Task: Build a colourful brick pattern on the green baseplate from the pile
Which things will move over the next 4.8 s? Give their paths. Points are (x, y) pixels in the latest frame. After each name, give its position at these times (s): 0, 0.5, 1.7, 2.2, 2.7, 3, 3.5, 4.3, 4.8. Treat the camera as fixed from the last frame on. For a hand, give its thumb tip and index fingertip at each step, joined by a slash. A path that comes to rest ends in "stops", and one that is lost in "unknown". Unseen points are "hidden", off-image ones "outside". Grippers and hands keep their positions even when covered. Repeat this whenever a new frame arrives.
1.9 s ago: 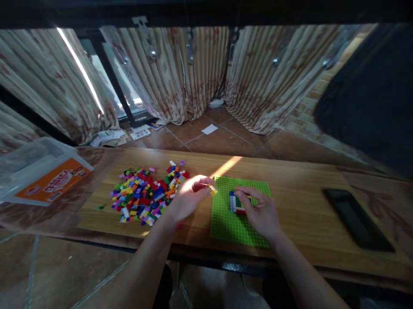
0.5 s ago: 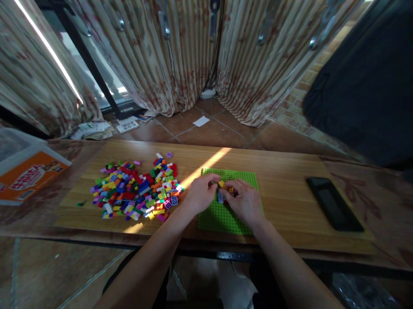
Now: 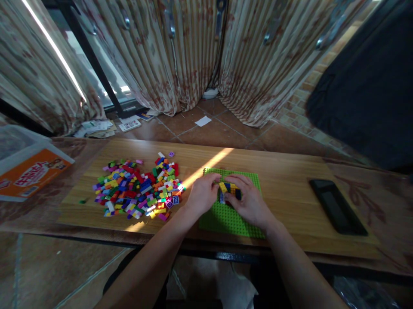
long red brick: hidden hidden hidden hidden hidden hidden hidden (175, 169) (199, 163)
left hand: (216, 185)/(223, 179) (215, 182)/(221, 178) (222, 183)/(222, 177) (222, 182)/(224, 178) (222, 182)/(223, 177) (223, 184)/(225, 178) (192, 161)/(195, 158) (173, 176)/(179, 161) (201, 170)/(201, 153)
right hand: (227, 194)/(223, 181) (226, 191)/(221, 182) (224, 191)/(219, 180) (225, 190)/(219, 179) (224, 191)/(217, 179) (224, 192)/(219, 178) (238, 180)/(235, 176) (235, 183)/(232, 181) (247, 173)/(244, 171)

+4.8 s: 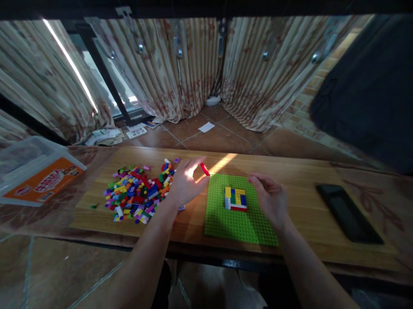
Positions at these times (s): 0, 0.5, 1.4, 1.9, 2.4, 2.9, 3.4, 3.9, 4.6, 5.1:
long red brick: (205, 169) (236, 184) (236, 189) stops
left hand: (206, 175)/(206, 159) (238, 196)/(238, 175) (231, 191)/(236, 190) (232, 191)/(236, 192) (232, 190)/(235, 191) (232, 188)/(234, 191) (230, 189)/(234, 193) (228, 184)/(233, 184) (200, 177)/(205, 175) (152, 169)/(156, 166)
right hand: (251, 178)/(249, 176) (238, 189)/(234, 186) (241, 190)/(233, 189) (241, 190)/(235, 190) (241, 188)/(237, 191) (241, 188)/(238, 193) (241, 188)/(238, 193) (250, 179)/(244, 187) (231, 210)/(229, 186) (234, 208)/(231, 185)

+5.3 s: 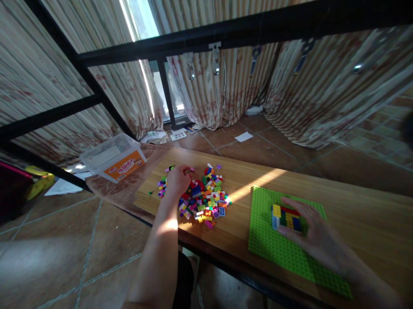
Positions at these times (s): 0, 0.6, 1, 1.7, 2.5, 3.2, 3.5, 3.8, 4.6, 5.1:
long red brick: hidden hidden hidden hidden hidden hidden (196, 170) (195, 172) (252, 193) (285, 210)
left hand: (187, 174)/(192, 170) (200, 185)/(206, 180) (193, 181)/(199, 177) (167, 185)/(167, 178) (194, 182)/(201, 178) (193, 174)/(196, 171) (196, 173)/(197, 170) (195, 175)/(194, 172) (251, 192)/(253, 195) (288, 207)/(281, 215)
right hand: (280, 227)/(281, 200) (287, 217)/(285, 202) (288, 216)/(285, 203) (284, 216)/(280, 209) (279, 218)/(277, 210) (285, 215)/(283, 209) (320, 206)/(316, 205) (321, 206)/(316, 205) (306, 206)/(300, 203) (290, 216)/(281, 210)

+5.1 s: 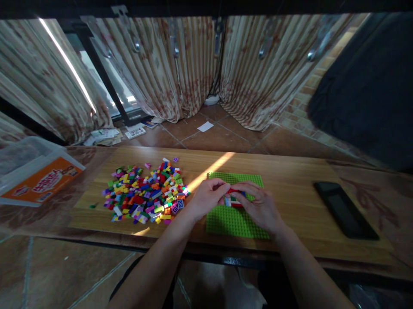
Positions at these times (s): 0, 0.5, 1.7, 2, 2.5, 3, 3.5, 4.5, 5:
long red brick: (230, 190) (236, 194) (236, 189) stops
left hand: (232, 186)/(228, 195) (226, 192)/(226, 195) (225, 187)/(227, 182) (227, 186)/(230, 186) (232, 185)/(229, 185) (232, 186)/(229, 187) (219, 174)/(220, 176) (154, 193)/(158, 189) (157, 191)/(161, 187)
right hand: (234, 194)/(228, 191) (238, 198)/(234, 196) (243, 191)/(241, 191) (243, 189)/(242, 191) (244, 187)/(243, 188) (244, 185)/(241, 189) (254, 178)/(249, 182) (242, 186)/(241, 186) (241, 186)/(240, 187)

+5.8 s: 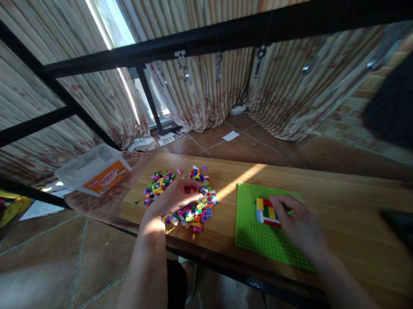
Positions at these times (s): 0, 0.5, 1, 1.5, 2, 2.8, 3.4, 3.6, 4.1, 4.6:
blue brick: hidden (263, 201) (268, 206) (290, 199) (286, 200) (271, 207) (270, 206) stops
left hand: (203, 197)/(204, 193) (261, 208)/(263, 205) (268, 207)/(266, 205) (262, 199)/(266, 200) (249, 193)/(255, 192) (253, 195)/(256, 201) stops
right hand: (273, 201)/(269, 202) (259, 209)/(254, 196) (263, 210)/(259, 203) (291, 200)/(287, 196) (282, 205)/(280, 197) (275, 209)/(269, 203) (271, 208)/(265, 207) (270, 208)/(264, 207) (273, 201)/(272, 195) (268, 203)/(268, 198)

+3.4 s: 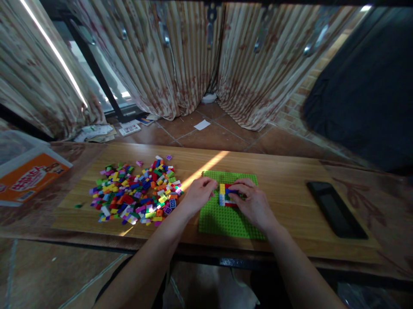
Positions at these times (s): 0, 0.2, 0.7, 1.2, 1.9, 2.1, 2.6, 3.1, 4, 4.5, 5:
grey brick: hidden hidden hidden hidden (215, 186) (224, 186) (233, 194) (243, 190) (238, 194) stops
left hand: (216, 183)/(218, 189) (216, 183)/(217, 189) (217, 183)/(217, 189) (216, 183)/(217, 189) (217, 180)/(220, 178) (225, 185)/(228, 181) (235, 190)/(235, 192) (221, 185)/(223, 185) stops
right hand: (231, 193)/(226, 192) (230, 193)/(225, 192) (232, 186)/(233, 180) (229, 188)/(229, 183) (248, 179)/(243, 174) (240, 191)/(237, 182) (236, 197)/(231, 188) (245, 194)/(242, 189) (241, 189)/(241, 188) (237, 190)/(238, 193) (239, 191)/(243, 202)

